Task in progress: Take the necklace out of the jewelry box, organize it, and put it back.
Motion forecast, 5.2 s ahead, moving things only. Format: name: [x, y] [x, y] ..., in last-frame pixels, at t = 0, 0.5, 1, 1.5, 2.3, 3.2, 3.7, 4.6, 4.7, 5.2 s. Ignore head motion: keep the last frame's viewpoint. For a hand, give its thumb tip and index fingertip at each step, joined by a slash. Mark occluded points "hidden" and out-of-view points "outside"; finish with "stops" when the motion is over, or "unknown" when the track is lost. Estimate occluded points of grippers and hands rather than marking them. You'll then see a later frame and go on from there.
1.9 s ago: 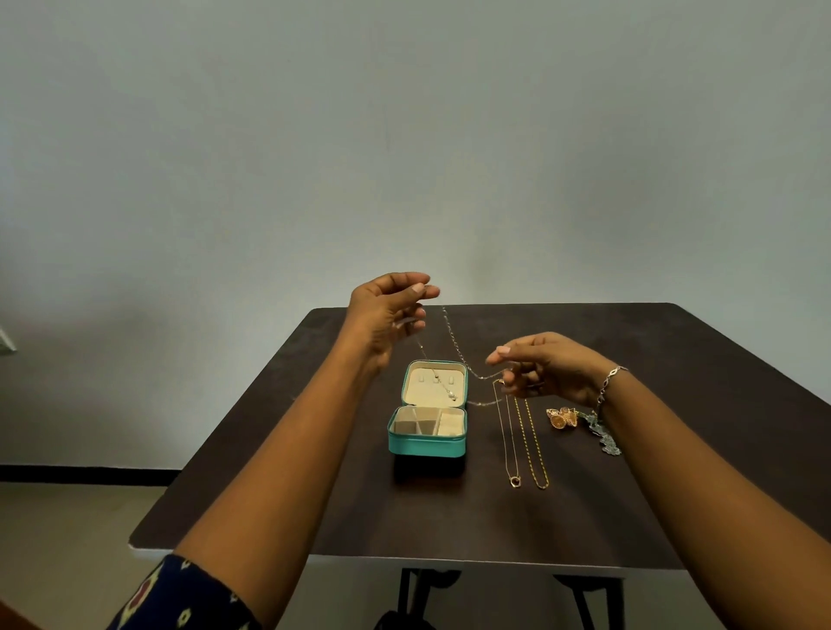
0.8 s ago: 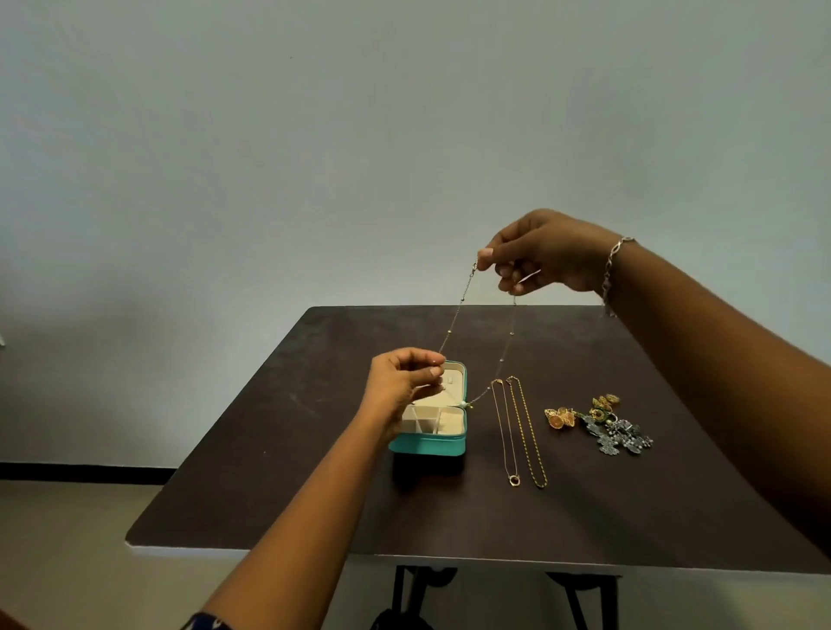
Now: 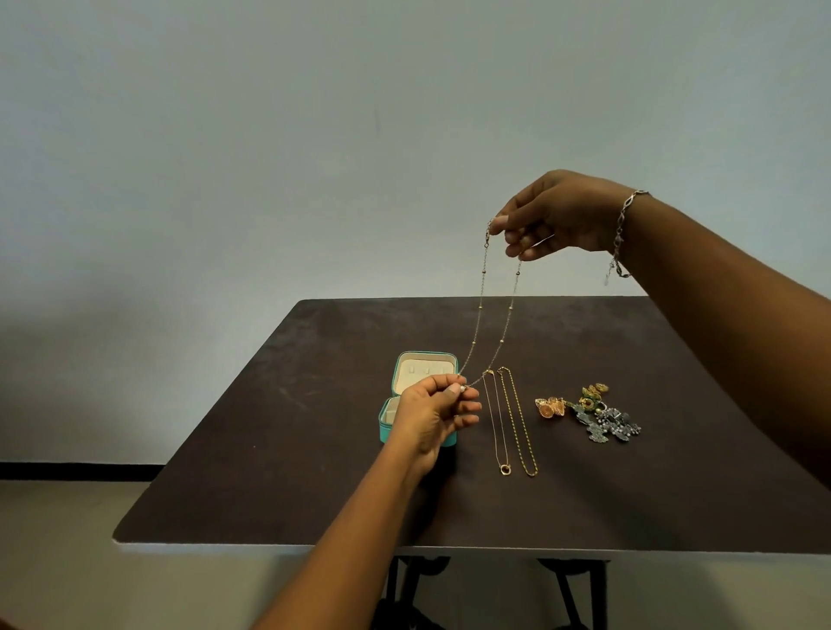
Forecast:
beaded chain necklace with pearl pendant: [492, 314] [500, 318] [502, 342] [495, 389] [477, 420] [478, 411] [481, 428] stops
plain gold chain necklace: [518, 421] [518, 421] [518, 421] [518, 421] [518, 421] [518, 421] [518, 421] [517, 422] [517, 421] [513, 400]
left hand: [460, 386]/[469, 382] [483, 401]/[488, 402] [485, 419]/[485, 414] [497, 462]/[499, 457] [505, 495]/[492, 475] [486, 449]/[486, 448] [510, 362]/[512, 359] [494, 360]/[492, 356] [494, 360]/[492, 356] [492, 329]/[493, 329]
right hand: [497, 227]/[494, 234] [520, 230]/[514, 227] [526, 268]/[518, 261] [496, 316]/[493, 315] [468, 358]/[466, 359] [529, 433]/[522, 428] [525, 468]/[524, 463] [530, 464]/[527, 471] [531, 466]/[528, 471] [533, 463]/[533, 465]

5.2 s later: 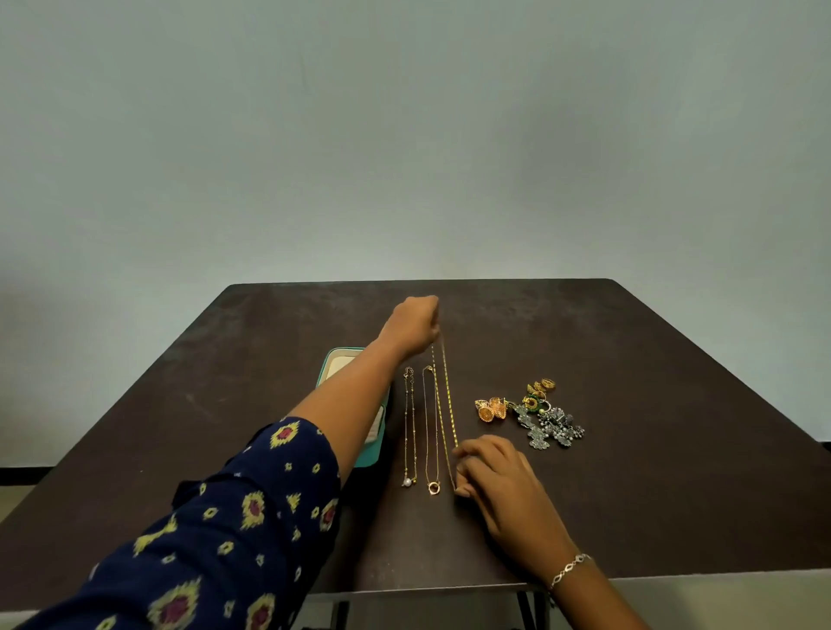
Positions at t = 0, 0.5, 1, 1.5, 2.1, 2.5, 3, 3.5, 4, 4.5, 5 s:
plain gold chain necklace: [445, 407] [444, 407] [474, 474] [457, 473] [427, 503] [450, 515] [433, 470] [412, 435] [352, 380] [336, 393] [322, 369]
left hand: [430, 323]/[432, 322] [420, 321]/[437, 317] [439, 380]/[456, 379] [447, 439]/[459, 426] [443, 458]/[439, 433] [461, 456]/[466, 437] [387, 422]/[406, 423] [370, 414]/[377, 430] [310, 373]/[325, 379] [296, 391]/[299, 391] [314, 379]/[308, 366]
right hand: [462, 481]/[461, 484] [479, 468]/[480, 482] [518, 451]/[491, 428] [467, 491]/[453, 419] [458, 501]/[438, 448] [452, 523]/[443, 458] [502, 525]/[479, 438] [453, 429]/[460, 396] [375, 350]/[377, 318] [361, 342]/[345, 326] [341, 319]/[321, 305]

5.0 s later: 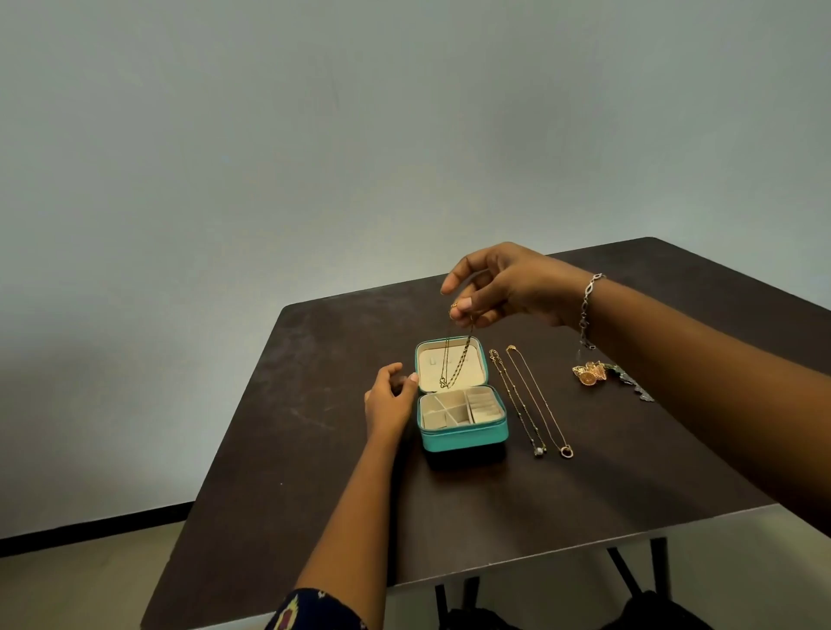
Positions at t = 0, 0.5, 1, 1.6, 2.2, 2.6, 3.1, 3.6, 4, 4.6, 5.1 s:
plain gold chain necklace: [456, 353] [455, 344] [446, 347] [444, 372] stops
teal jewelry box: [458, 395] [459, 396] [449, 407] [443, 405] [440, 402] [441, 403] [438, 398] [443, 400] [446, 401] [458, 395] [458, 395]
left hand: [415, 374]/[401, 364] [428, 380]/[412, 359] [411, 379]/[412, 364] [415, 358]/[412, 358] [410, 356]/[412, 354] [411, 357]/[412, 354] [410, 356]/[411, 348] [403, 358]/[407, 353] [401, 360]/[406, 360] [409, 327]/[403, 340] [511, 336]/[510, 326]
right hand: [462, 305]/[444, 293] [456, 301]/[442, 293] [444, 309]/[431, 303] [442, 328]/[432, 333] [444, 370]/[430, 350] [435, 359]/[427, 344] [434, 334]/[428, 320] [479, 331]/[471, 314] [549, 430]/[541, 423] [575, 456]/[555, 452] [573, 455]/[557, 451]

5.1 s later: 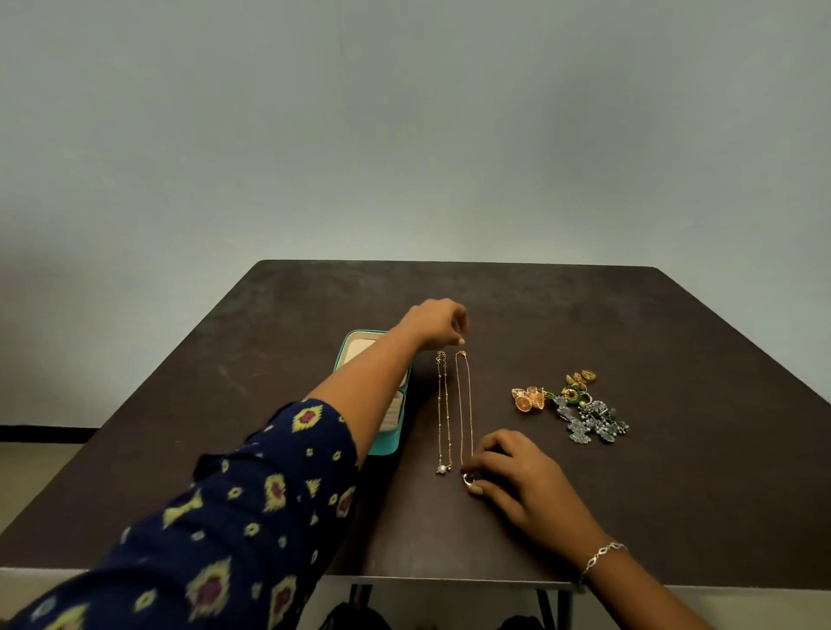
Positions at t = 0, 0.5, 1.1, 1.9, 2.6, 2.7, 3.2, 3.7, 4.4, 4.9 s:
thin necklace with ring pendant: [465, 414] [465, 413] [481, 393] [478, 385] [557, 444] [553, 447] [584, 436] [570, 445] [574, 423] [552, 432]
left hand: [461, 340]/[464, 330] [462, 339]/[468, 340] [471, 323]/[476, 328] [452, 308]/[470, 310] [510, 355]/[525, 358] [520, 360]/[534, 361] [553, 363]/[564, 375] [550, 386]/[569, 378] [542, 341]/[553, 361] [485, 379]/[499, 389]
right hand: [471, 481]/[463, 471] [469, 478]/[466, 474] [474, 479]/[481, 473] [505, 456]/[499, 453] [588, 421]/[562, 387] [587, 425]/[559, 381] [566, 435]/[566, 376] [568, 434]/[563, 384] [570, 449]/[570, 413] [629, 444]/[591, 375]

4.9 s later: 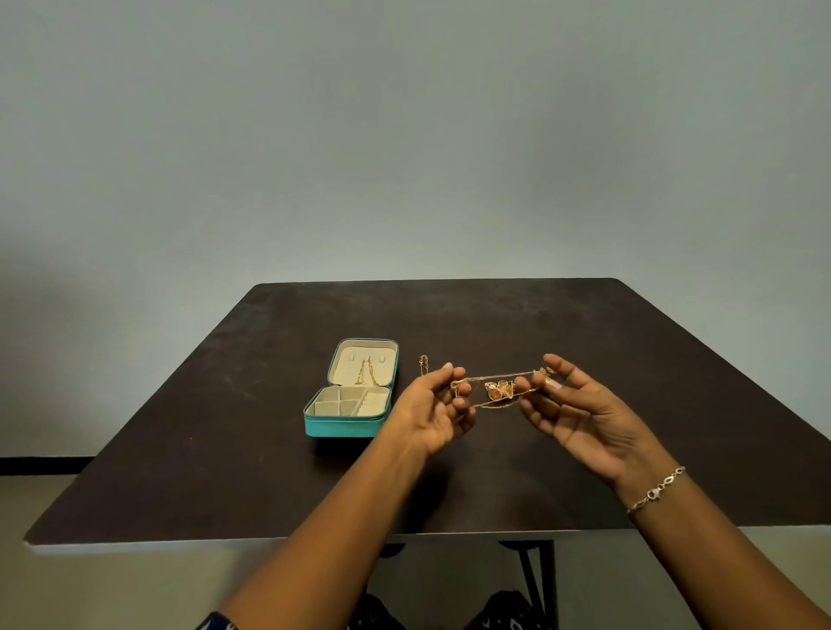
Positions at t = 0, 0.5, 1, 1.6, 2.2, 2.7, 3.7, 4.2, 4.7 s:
thin necklace with ring pendant: [496, 390] [473, 374] [432, 359] [432, 333] [416, 331] [370, 328] [333, 361] stops
left hand: [456, 368]/[467, 375] [454, 365]/[463, 379] [404, 356]/[409, 360] [330, 347]/[331, 353] [339, 373]/[334, 372] [331, 362]/[334, 358] stops
right hand: [553, 396]/[537, 356] [494, 347]/[488, 321] [458, 342]/[452, 320] [446, 301]/[438, 285] [424, 303]/[416, 288] [373, 294]/[364, 281] [330, 325]/[323, 319] [335, 316]/[326, 316] [341, 328]/[333, 327]

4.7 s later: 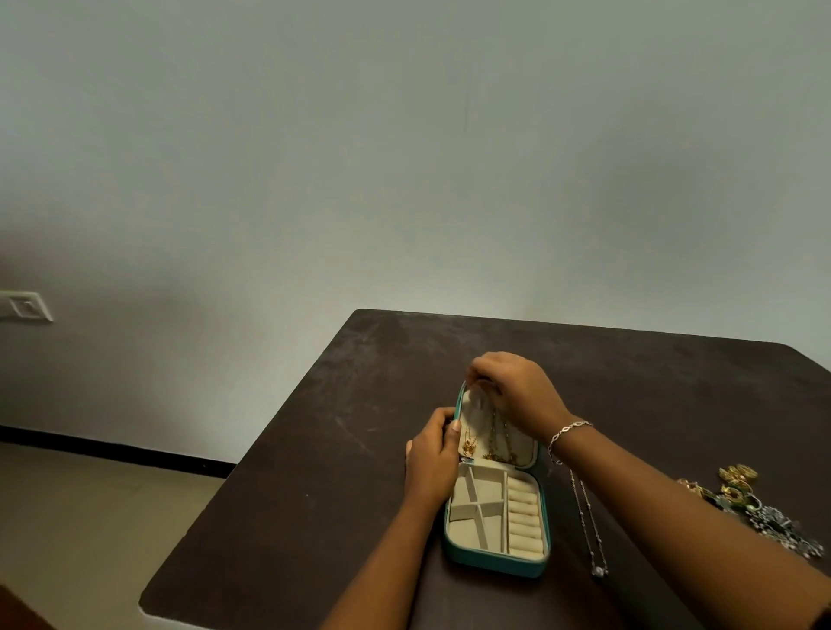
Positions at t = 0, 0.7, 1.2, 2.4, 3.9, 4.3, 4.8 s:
beaded chain necklace with pearl pendant: [587, 518] [587, 518] [587, 518] [587, 518] [596, 493] [612, 476] [645, 492]
teal jewelry box: [497, 478] [495, 475] [493, 473] [534, 484] stops
left hand: [457, 420]/[467, 419] [459, 419]/[470, 411] [454, 421]/[463, 407] [429, 398]/[436, 390] [558, 407]/[563, 409] [570, 383]/[585, 384] [576, 371]/[592, 371]
right hand: [479, 383]/[472, 383] [477, 415]/[472, 385] [535, 380]/[529, 372] [610, 574]/[596, 555] [609, 577]/[608, 571] [616, 585]/[606, 571] [682, 629]/[662, 620]

